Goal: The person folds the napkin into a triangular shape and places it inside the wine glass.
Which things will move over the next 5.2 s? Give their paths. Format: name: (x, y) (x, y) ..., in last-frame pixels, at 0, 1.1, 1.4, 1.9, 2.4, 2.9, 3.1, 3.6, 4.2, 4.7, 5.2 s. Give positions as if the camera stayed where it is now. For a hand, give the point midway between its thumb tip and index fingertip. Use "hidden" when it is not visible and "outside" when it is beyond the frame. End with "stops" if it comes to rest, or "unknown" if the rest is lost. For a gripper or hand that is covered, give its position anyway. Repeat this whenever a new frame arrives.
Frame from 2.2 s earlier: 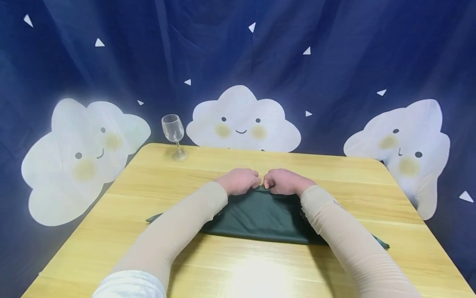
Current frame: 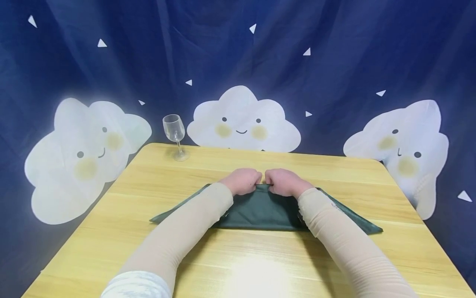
left hand: (252, 186) (254, 188) (253, 188) (257, 187) (258, 190) (254, 191) (257, 188) (257, 191) (256, 192) (257, 200) (256, 197)
right hand: (270, 187) (270, 190) (271, 189) (271, 189) (271, 192) (271, 190) (272, 190) (273, 192) (275, 193) (275, 199) (273, 197)

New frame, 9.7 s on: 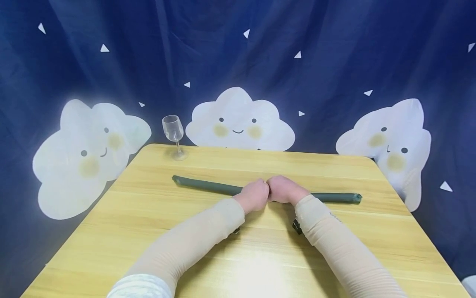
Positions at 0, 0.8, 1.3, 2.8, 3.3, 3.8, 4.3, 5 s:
dark green cloth napkin: (268, 195) (267, 190) (268, 190) (276, 183) (276, 182) (280, 187) (270, 171) (281, 161)
left hand: (265, 196) (263, 196) (259, 204) (242, 209) (245, 207) (250, 190) (245, 179) (258, 165)
right hand: (267, 197) (267, 195) (266, 201) (253, 194) (257, 197) (258, 192) (250, 186) (262, 151)

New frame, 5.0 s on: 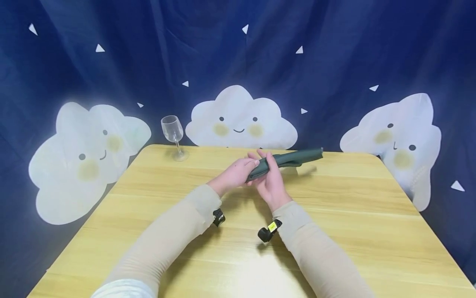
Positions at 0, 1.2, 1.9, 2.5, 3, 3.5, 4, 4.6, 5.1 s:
dark green cloth napkin: (283, 161) (291, 155) (305, 156) (312, 157) (321, 152) (319, 150) (318, 150) (319, 148) (322, 143)
clear wine glass: (175, 136) (175, 136) (175, 136) (175, 136) (174, 136) (174, 136) (182, 141) (219, 154) (249, 169)
left hand: (260, 166) (264, 164) (240, 148) (161, 117) (161, 121) (166, 123) (179, 128) (220, 140) (252, 157)
right hand: (263, 151) (278, 148) (294, 146) (302, 145) (308, 142) (305, 141) (304, 142) (304, 141) (305, 137)

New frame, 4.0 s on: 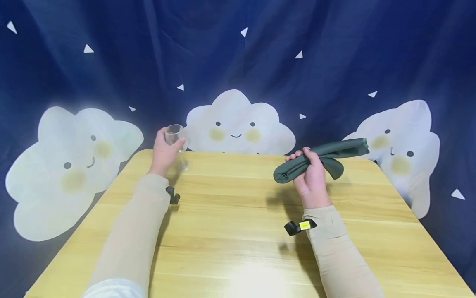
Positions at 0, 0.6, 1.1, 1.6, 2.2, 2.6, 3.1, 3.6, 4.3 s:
dark green cloth napkin: (320, 156) (321, 155) (324, 150) (335, 132) (315, 115) (293, 114) (282, 130) (283, 133) hidden
clear wine glass: (178, 147) (217, 160) (248, 176) (266, 184) stops
left hand: (174, 133) (218, 145) (252, 163) (271, 176) (271, 176) (273, 176) (273, 175) (264, 139) unknown
right hand: (305, 149) (305, 147) (307, 143) (311, 127) (275, 132) (259, 147) (257, 160) (256, 158) unknown

